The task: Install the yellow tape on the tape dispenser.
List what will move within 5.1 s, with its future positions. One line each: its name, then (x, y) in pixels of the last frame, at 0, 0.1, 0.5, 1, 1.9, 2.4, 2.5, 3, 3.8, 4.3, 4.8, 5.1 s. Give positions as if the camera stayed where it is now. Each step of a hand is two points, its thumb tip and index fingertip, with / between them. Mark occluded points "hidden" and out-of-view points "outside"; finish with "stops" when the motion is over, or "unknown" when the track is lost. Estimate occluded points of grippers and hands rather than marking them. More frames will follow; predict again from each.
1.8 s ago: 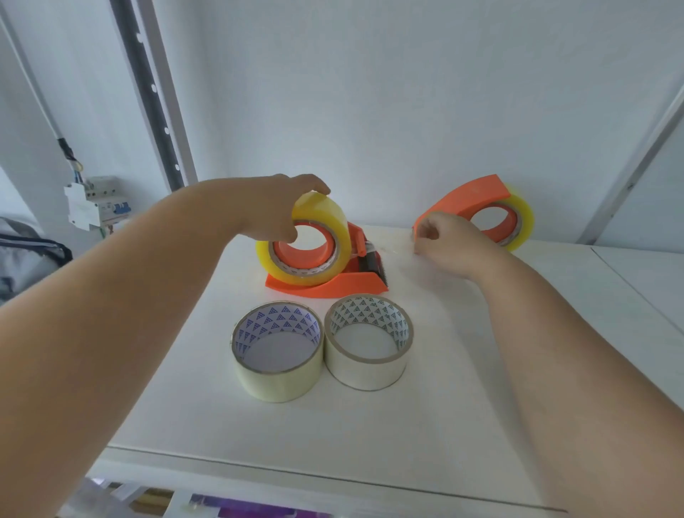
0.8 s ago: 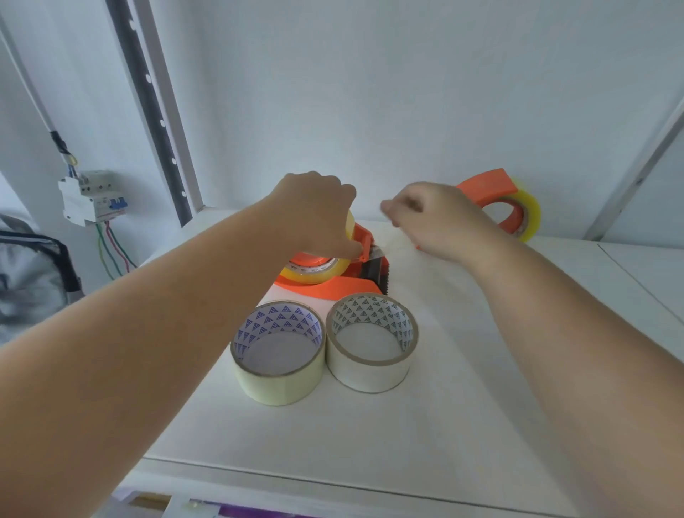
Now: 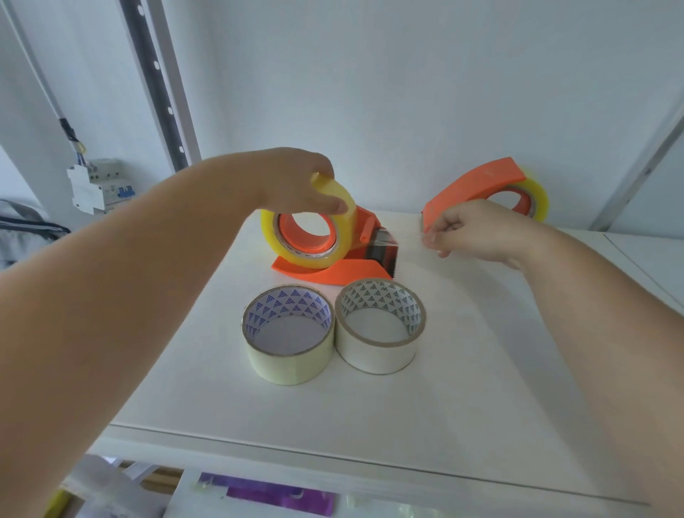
orange tape dispenser with yellow tape roll: (329, 235) (329, 235) (337, 237) (330, 239) (340, 248) (339, 242) (337, 239) (335, 235) (337, 239) (337, 233) (337, 233) (337, 218)
left hand: (348, 203)/(331, 180) (344, 201)/(329, 183) (330, 194)/(312, 192) (356, 181)/(322, 186) (363, 202)/(347, 195) (369, 199)/(339, 189) (356, 185)/(341, 184) (320, 166)/(341, 182) (337, 176)/(350, 187) (305, 166)/(313, 172) (328, 166)/(311, 191) (321, 152)/(294, 173)
right hand: (419, 238)/(427, 243) (432, 246)/(436, 251) (456, 256)/(461, 260) (432, 190)/(408, 164) (386, 218)/(372, 204) (402, 219)/(391, 209) (412, 222)/(402, 215) (442, 234)/(434, 245) (426, 224)/(469, 241) (470, 233)/(519, 251) (457, 247)/(491, 265) (440, 227)/(464, 261)

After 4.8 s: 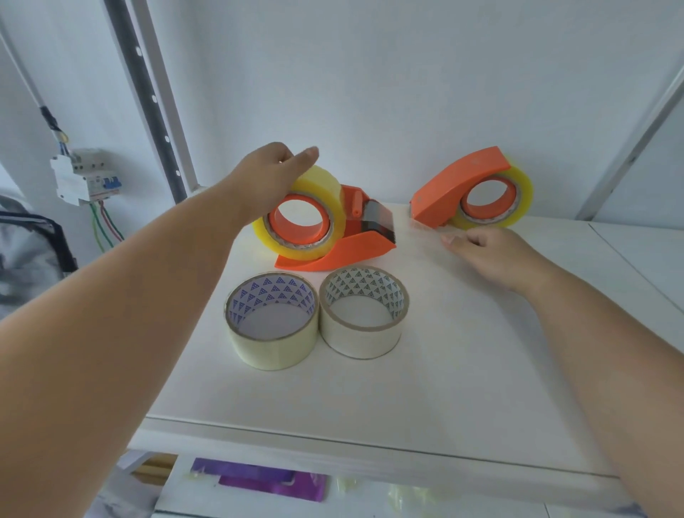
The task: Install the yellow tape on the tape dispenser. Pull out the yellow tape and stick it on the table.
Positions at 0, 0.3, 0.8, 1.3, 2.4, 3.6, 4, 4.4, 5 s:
orange tape dispenser with yellow tape roll: (323, 221) (322, 205) (371, 145) (380, 167) (371, 192) (347, 226) (371, 224) (389, 224) (391, 222)
left hand: (313, 153)/(297, 178) (305, 139)/(278, 160) (313, 98)/(316, 126) (320, 162)/(345, 177) (292, 177)/(296, 192) (222, 129)/(248, 135) (171, 207)/(185, 214) (194, 224)/(177, 230) (207, 189)/(206, 181)
right hand: (443, 235)/(476, 252) (425, 215)/(449, 248) (414, 124)/(384, 180) (433, 161)/(431, 173) (390, 186)/(368, 127) (358, 212)/(337, 181) (383, 214)/(356, 186) (404, 216)/(376, 186) (368, 194)/(359, 172)

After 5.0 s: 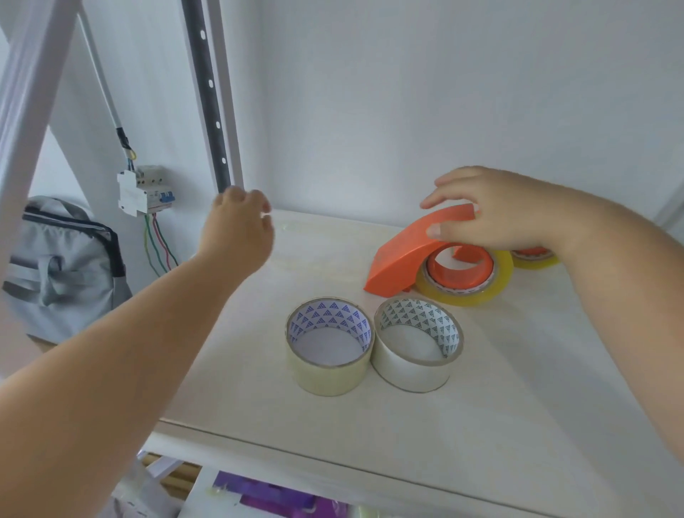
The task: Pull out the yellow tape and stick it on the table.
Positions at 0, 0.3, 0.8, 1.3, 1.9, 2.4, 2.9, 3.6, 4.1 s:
orange tape dispenser with yellow tape roll: (441, 255) (434, 270) (438, 259) (440, 259) (450, 260) (509, 269) (551, 272) (559, 273) (561, 269)
left hand: (264, 212)/(262, 204) (335, 263)/(356, 257) (335, 279)/(354, 263) (334, 281)/(353, 265) (334, 282)/(353, 266) (333, 280)/(352, 264) (334, 281)/(353, 264) (336, 281)/(355, 264) (325, 265)/(336, 270)
right hand: (425, 229)/(414, 206) (357, 229)/(349, 228) (358, 284)/(369, 276) (364, 288)/(373, 275) (369, 286)/(382, 277) (420, 301)/(438, 284) (457, 309)/(472, 294) (468, 309)/(481, 293) (467, 311)/(461, 298)

